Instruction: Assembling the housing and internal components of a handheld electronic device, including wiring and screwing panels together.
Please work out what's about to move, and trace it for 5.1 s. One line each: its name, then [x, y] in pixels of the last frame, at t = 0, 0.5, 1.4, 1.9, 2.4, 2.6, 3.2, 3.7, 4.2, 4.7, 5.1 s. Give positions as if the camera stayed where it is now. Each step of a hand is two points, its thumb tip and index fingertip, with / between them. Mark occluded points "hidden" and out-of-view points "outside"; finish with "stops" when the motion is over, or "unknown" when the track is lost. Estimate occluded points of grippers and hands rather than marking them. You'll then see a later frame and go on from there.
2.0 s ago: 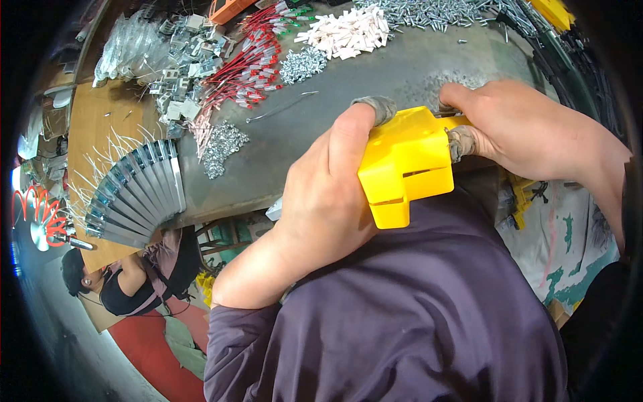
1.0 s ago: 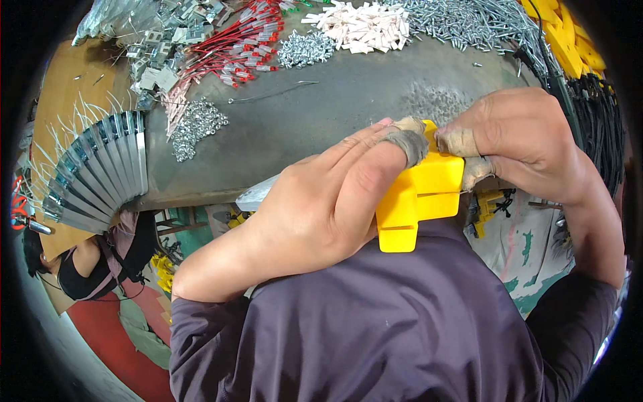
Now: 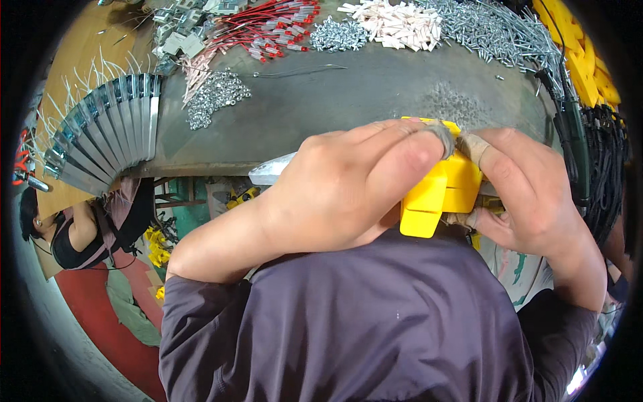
yellow pipe-welding tool with metal plate: [444, 176] [444, 189] [440, 126] [418, 98] [422, 104] [422, 103] [428, 100] [424, 94] [423, 93] [426, 93] [419, 94]
dark green electric screwdriver: [575, 141] [575, 141] [575, 141] [576, 124] [577, 185] [564, 193] [561, 185] [568, 195] [518, 171] [492, 209] [557, 192]
left hand: [408, 193]/[430, 139] [417, 204]/[438, 162] [463, 139]/[437, 68] [421, 105]/[415, 43] [429, 109]/[398, 45] [431, 111]/[407, 60] [437, 109]/[412, 54] [409, 105]/[417, 67] [417, 105]/[412, 61] [407, 109]/[410, 53] [408, 110]/[405, 59]
right hand: [481, 201]/[471, 143] [480, 207]/[473, 156] [478, 184]/[476, 162] [577, 150]/[590, 132] [619, 258]/[626, 198] [573, 243]/[547, 187] [556, 235]/[557, 92] [545, 261]/[562, 85] [462, 226]/[412, 51] [399, 292]/[325, 105] [523, 299]/[497, 74]

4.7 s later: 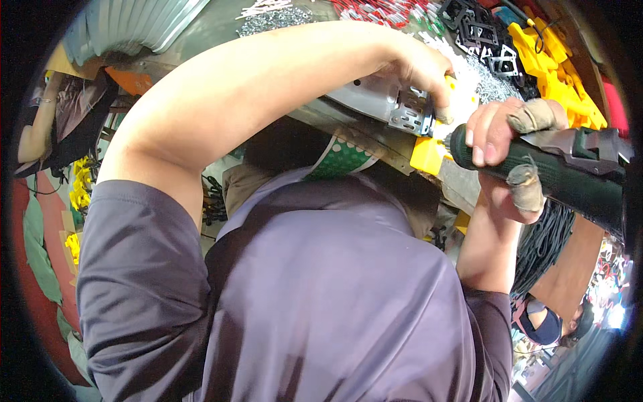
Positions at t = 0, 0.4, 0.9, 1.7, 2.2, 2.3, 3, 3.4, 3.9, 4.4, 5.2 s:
yellow pipe-welding tool with metal plate: [450, 123] [449, 121] [451, 124] [450, 135] [452, 134] [450, 131] [453, 130] [448, 132] [445, 133] [447, 139] [452, 120]
dark green electric screwdriver: [548, 173] [558, 182] [553, 187] [549, 83] [531, 52] [544, 71] [556, 94] [547, 155] [531, 169] [523, 161] [525, 163]
left hand: [440, 126]/[446, 91] [444, 127]/[444, 93] [451, 121]/[448, 94] [443, 127]/[448, 112] [447, 127]/[455, 110] [446, 127]/[450, 106] [448, 129]/[449, 101] [438, 129]/[447, 97] [441, 133]/[449, 96] [428, 126]/[447, 83] [438, 198]/[477, 187]
right hand: [518, 205]/[517, 100] [554, 222]/[560, 129] [546, 223]/[548, 146] [557, 98]/[536, 36] [535, 64]/[488, 6] [572, 96]/[521, 19] [587, 131]/[544, 44] [581, 171]/[570, 152] [555, 184]/[546, 167] [549, 176]/[539, 156] [549, 177]/[541, 160]

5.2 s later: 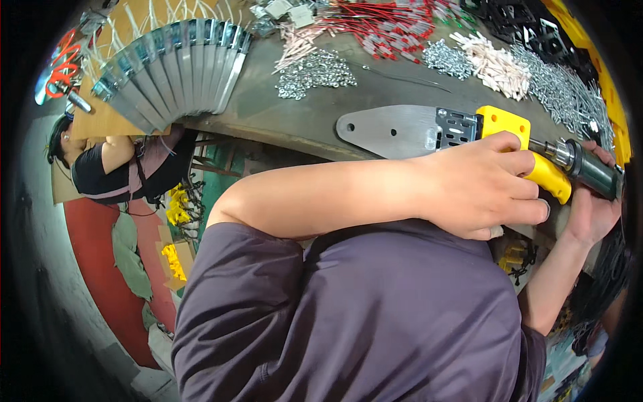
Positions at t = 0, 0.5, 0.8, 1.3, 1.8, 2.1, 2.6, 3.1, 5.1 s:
yellow pipe-welding tool with metal plate: [502, 136] [495, 163] [495, 163] [495, 163] [495, 163] [495, 163] [495, 163] [495, 163] [491, 157]
dark green electric screwdriver: [593, 171] [589, 167] [592, 168] [593, 181] [590, 180] [589, 182] [590, 182] [591, 182] [589, 220]
left hand: [492, 229]/[530, 216] [359, 76]/[355, 48] [366, 71]/[367, 44] [363, 73]/[378, 51] [434, 125]/[463, 96] [435, 127]/[465, 106] [446, 119]/[462, 97] [444, 126]/[447, 113] [441, 129]/[443, 113]
right hand: [619, 186]/[611, 163] [614, 178]/[607, 158] [615, 181]/[605, 152] [617, 196]/[612, 171] [616, 195]/[612, 179] [614, 194]/[610, 180] [619, 200]/[615, 184] [618, 203]/[614, 174] [619, 239]/[613, 215]

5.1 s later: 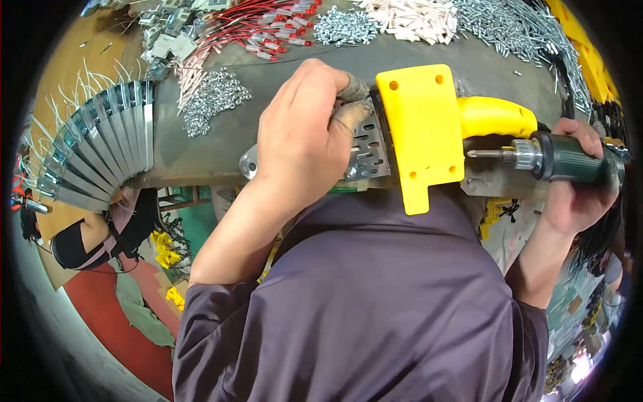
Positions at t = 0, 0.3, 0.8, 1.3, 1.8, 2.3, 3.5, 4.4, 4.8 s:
dark green electric screwdriver: [573, 160] [571, 163] [559, 162] [558, 161] [557, 162] [556, 162] [566, 157] [557, 88] [557, 81]
left hand: [358, 110]/[348, 93] [362, 109]/[350, 93] [279, 91]/[264, 71] [246, 97]/[242, 65] [358, 173]/[366, 153] [363, 174]/[380, 165] [368, 173]/[367, 161] [366, 175]/[359, 127] unknown
right hand: [615, 179]/[601, 149] [614, 192]/[598, 156] [597, 180]/[584, 148] [598, 183]/[586, 149] [593, 183]/[585, 151] [592, 181]/[585, 152] [607, 174]/[594, 136] [583, 79]/[568, 58] [559, 71]/[536, 57]

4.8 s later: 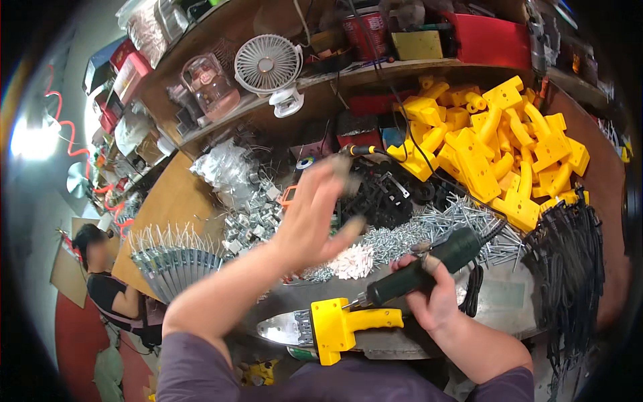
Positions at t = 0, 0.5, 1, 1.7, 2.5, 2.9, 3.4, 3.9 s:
dark green electric screwdriver: [430, 264] [424, 261] [427, 264] [418, 270] [428, 278] [427, 286] [426, 298] [428, 283]
green-handled pliers: hidden [425, 26] [368, 97] [252, 269] [258, 301] [265, 300] [260, 315] [265, 300]
left hand: [355, 222]/[350, 182] [406, 34]/[409, 27] outside [191, 252]/[215, 239] [248, 265]/[273, 263] [273, 300]/[265, 250] [262, 295]/[256, 258] [250, 283]/[242, 260]
right hand: [427, 258]/[411, 258] [412, 261]/[409, 247] [416, 260]/[408, 257] [447, 251]/[424, 238] [469, 260]/[448, 250] [464, 270]/[449, 256] [467, 288]/[457, 275] [467, 265]/[448, 260]

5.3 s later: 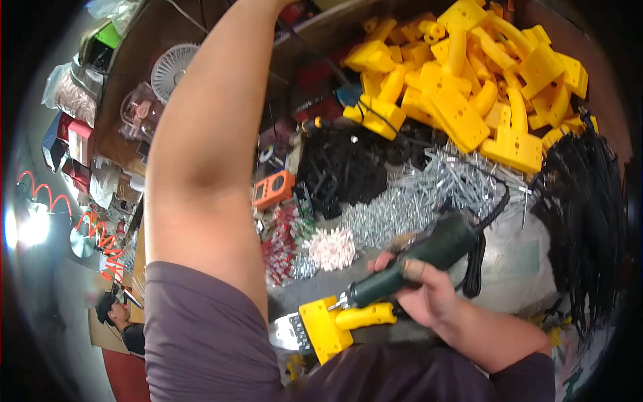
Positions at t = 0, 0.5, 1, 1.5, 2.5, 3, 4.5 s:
yellow pipe-welding tool with metal plate: [325, 327] [327, 321] [321, 313] [339, 320] [331, 321] [343, 318] [315, 315]
dark green electric screwdriver: [417, 261] [417, 252] [539, 216] [519, 243] stops
left hand: outside [310, 344]/[293, 319] [288, 325]/[278, 305] [301, 318]/[292, 301] [299, 325]/[287, 303] [317, 345]/[302, 319] [293, 338]/[275, 326]
right hand: [405, 268]/[397, 242] [418, 244]/[399, 233] [531, 228]/[549, 203] [497, 192]/[494, 171] [478, 169]/[485, 148] [487, 184]/[495, 152] [247, 168]/[260, 156]

